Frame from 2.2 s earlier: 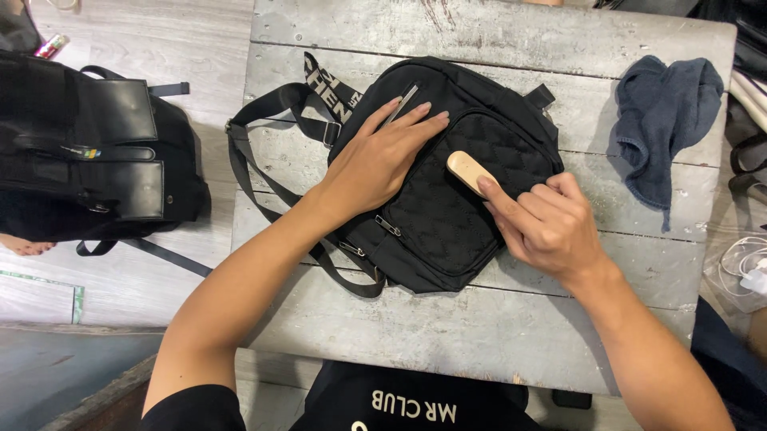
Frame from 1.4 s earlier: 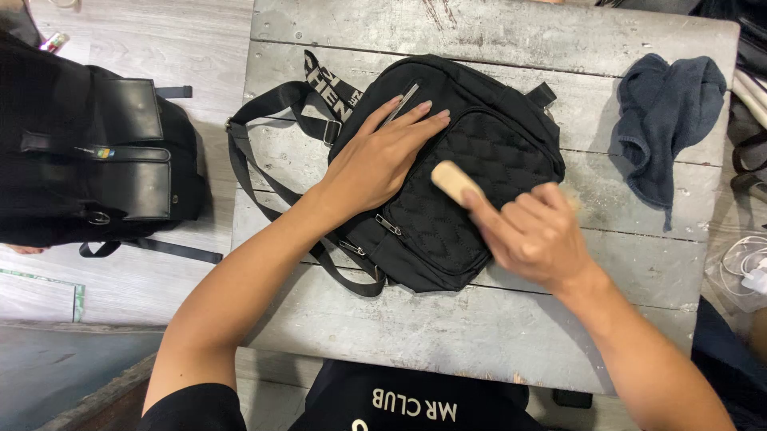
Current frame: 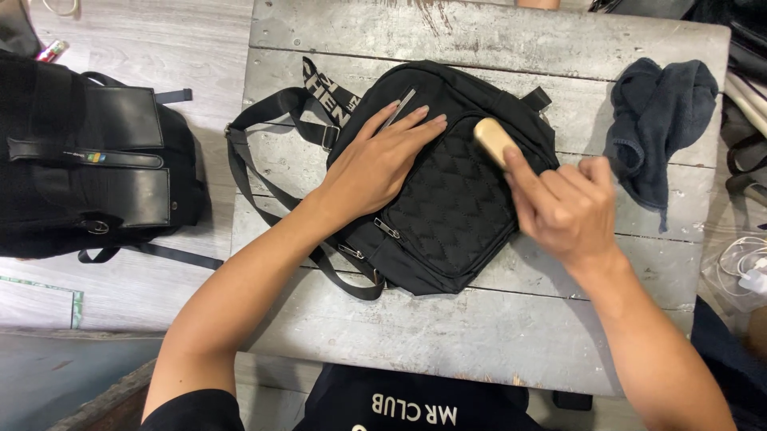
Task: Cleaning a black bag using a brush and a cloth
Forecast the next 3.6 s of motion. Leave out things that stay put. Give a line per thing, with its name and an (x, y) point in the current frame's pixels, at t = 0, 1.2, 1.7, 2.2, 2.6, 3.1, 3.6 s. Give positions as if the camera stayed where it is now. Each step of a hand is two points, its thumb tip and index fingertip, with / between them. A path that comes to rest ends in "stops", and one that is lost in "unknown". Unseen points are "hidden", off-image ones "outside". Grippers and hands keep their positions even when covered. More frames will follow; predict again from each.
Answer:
wooden brush: (500, 146) (455, 194) (495, 148) (465, 181) (443, 243) (501, 184) (490, 191)
left hand: (415, 149)/(448, 125) (414, 149)/(448, 124) (417, 148)/(449, 124) (423, 148)/(448, 124) (431, 156)/(448, 123) stops
right hand: (512, 188)/(502, 171) (484, 211)/(469, 192) (507, 180)/(492, 164) (492, 212)/(473, 192) (491, 253)/(460, 233) (517, 216)/(504, 191) (507, 216)/(497, 195)

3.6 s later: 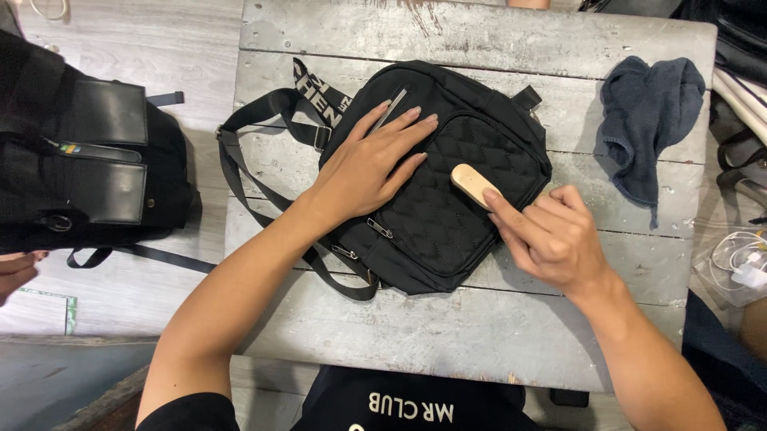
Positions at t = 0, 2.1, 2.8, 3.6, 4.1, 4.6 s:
wooden brush: (481, 190) (479, 186) (481, 186) (482, 178) (525, 154) (452, 255)
left hand: (424, 157)/(439, 124) (59, 206)/(58, 205) (108, 186)/(104, 178) unknown
right hand: (498, 215)/(487, 195) (497, 209)/(486, 191) (501, 209)/(488, 191) (503, 200)/(492, 181) (521, 186)/(517, 167) (489, 260)/(473, 244)

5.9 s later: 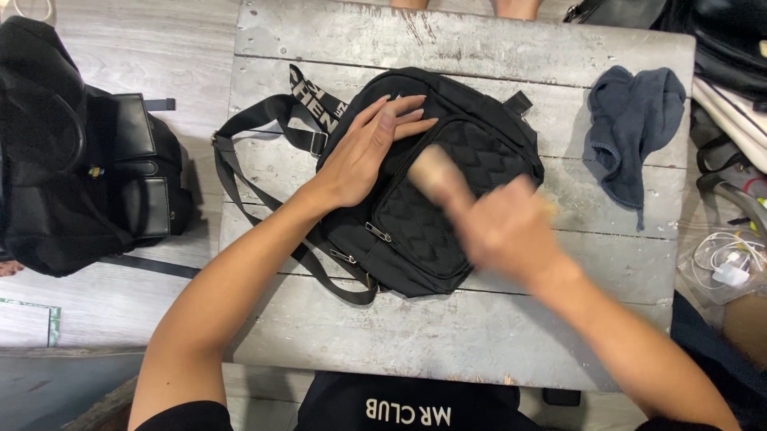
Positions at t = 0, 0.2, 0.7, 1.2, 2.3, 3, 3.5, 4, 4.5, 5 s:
small black quilted backpack: (429, 180) (429, 183) (431, 181) (431, 184) (437, 203) stops
wooden brush: (441, 180) (462, 182) (452, 201) (417, 232) (421, 224) (413, 246) (475, 178) (469, 183) (421, 239) (489, 167)
left hand: (391, 115)/(434, 113) (394, 118)/(431, 107) (398, 119)/(434, 108) (398, 121)/(435, 113) (406, 133)/(450, 127) stops
right hand: (470, 205)/(449, 175) (486, 212)/(471, 193) (482, 232)/(465, 212) (451, 238)/(431, 221) (458, 241)/(432, 221) (455, 257)/(424, 236) (493, 209)/(474, 191) (490, 217)/(470, 190) (458, 248)/(432, 228) (499, 210)/(478, 182)

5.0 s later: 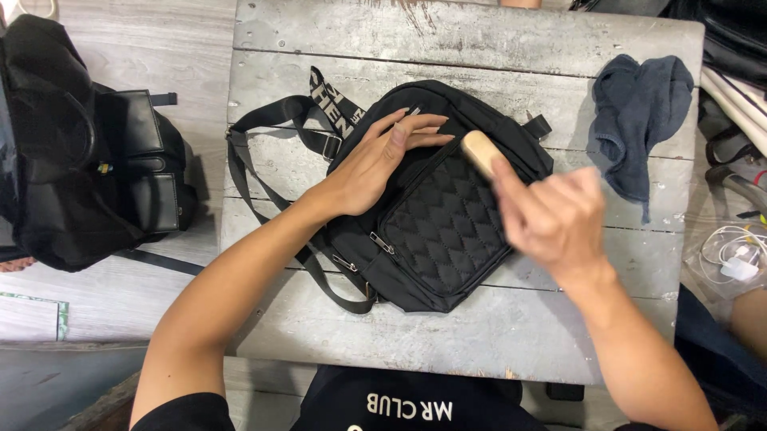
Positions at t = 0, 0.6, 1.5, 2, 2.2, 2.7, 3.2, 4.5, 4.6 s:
small black quilted backpack: (435, 194) (439, 192) (431, 177) stops
wooden brush: (489, 159) (427, 244) (501, 165) (428, 228) (507, 158) (457, 205) (424, 241) (473, 187) (441, 218)
left hand: (402, 125)/(449, 121) (435, 162)/(454, 131) (422, 149)/(441, 115) (422, 147)/(441, 114) (419, 145)/(440, 113) (413, 143)/(441, 112) (412, 135)/(436, 109) (397, 115)/(414, 94) (397, 116)/(414, 94)
right hand: (499, 202)/(478, 174) (464, 252)/(443, 236) (509, 196)/(497, 175) (479, 230)/(449, 216) (507, 192)/(504, 161) (474, 229)/(468, 203) (469, 247)/(433, 229) (489, 215)/(475, 193) (476, 233)/(455, 214)

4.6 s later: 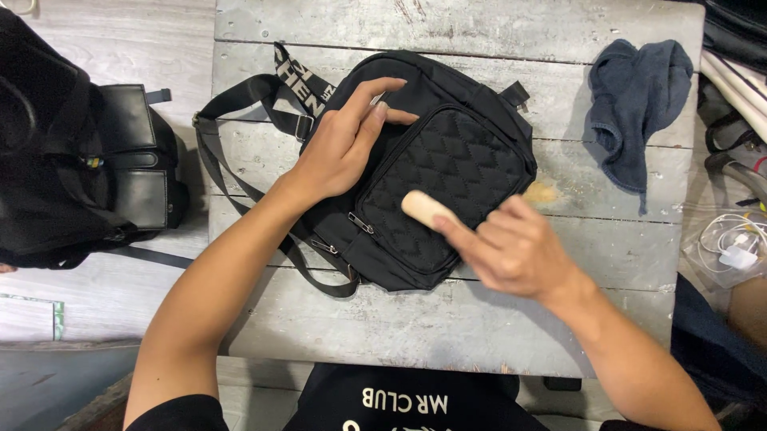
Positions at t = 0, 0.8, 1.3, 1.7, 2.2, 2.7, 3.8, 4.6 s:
small black quilted backpack: (416, 169) (416, 170) (415, 169) (416, 168) (422, 180) (436, 192) (436, 169) (463, 140)
wooden brush: (433, 214) (438, 198) (452, 186) (415, 218) (482, 134) (402, 244) (456, 187) (446, 197)
left hand: (383, 109)/(400, 85) (382, 110)/(401, 86) (382, 112)/(400, 84) (378, 111)/(403, 85) (395, 124)/(414, 103) (388, 125)/(404, 90) (395, 76)/(370, 60) (424, 136)/(442, 84)
right hand: (468, 228)/(447, 210) (462, 216)/(446, 197) (470, 208)/(456, 187) (451, 234)/(429, 218) (486, 171)/(470, 147) (445, 237)/(417, 228) (478, 216)/(466, 197) (462, 226)/(449, 198)

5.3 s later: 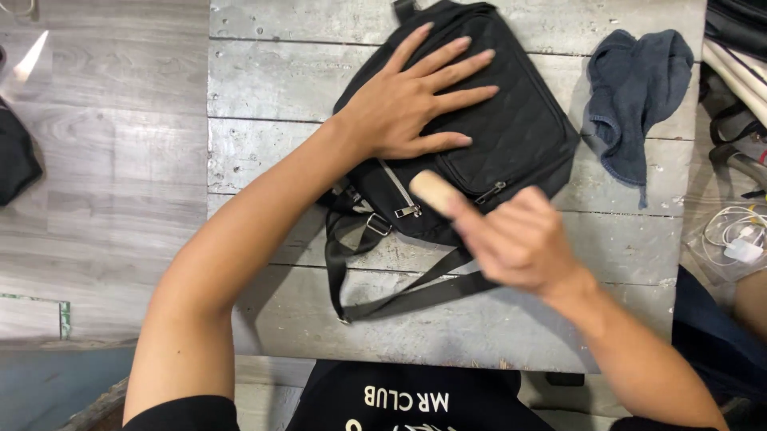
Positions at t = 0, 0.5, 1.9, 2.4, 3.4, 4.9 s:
small black quilted backpack: (455, 125) (435, 121) (413, 114) (404, 118) (406, 118) (400, 115)
wooden brush: (441, 196) (452, 186) (464, 176) (429, 196) (434, 211) (459, 289)
dark blue cloth: (634, 96) (634, 96) (634, 96) (634, 96) (634, 96) (631, 78)
left hand: (470, 141)/(497, 87) (428, 144)/(436, 77) (414, 152)/(385, 156) (409, 150)/(378, 163) (410, 148)/(380, 161) (437, 284)/(430, 271)
right hand: (470, 219)/(456, 197) (471, 210)/(455, 186) (487, 208)/(465, 180) (453, 224)/(429, 200) (468, 224)/(450, 201) (627, 83)/(679, 32)

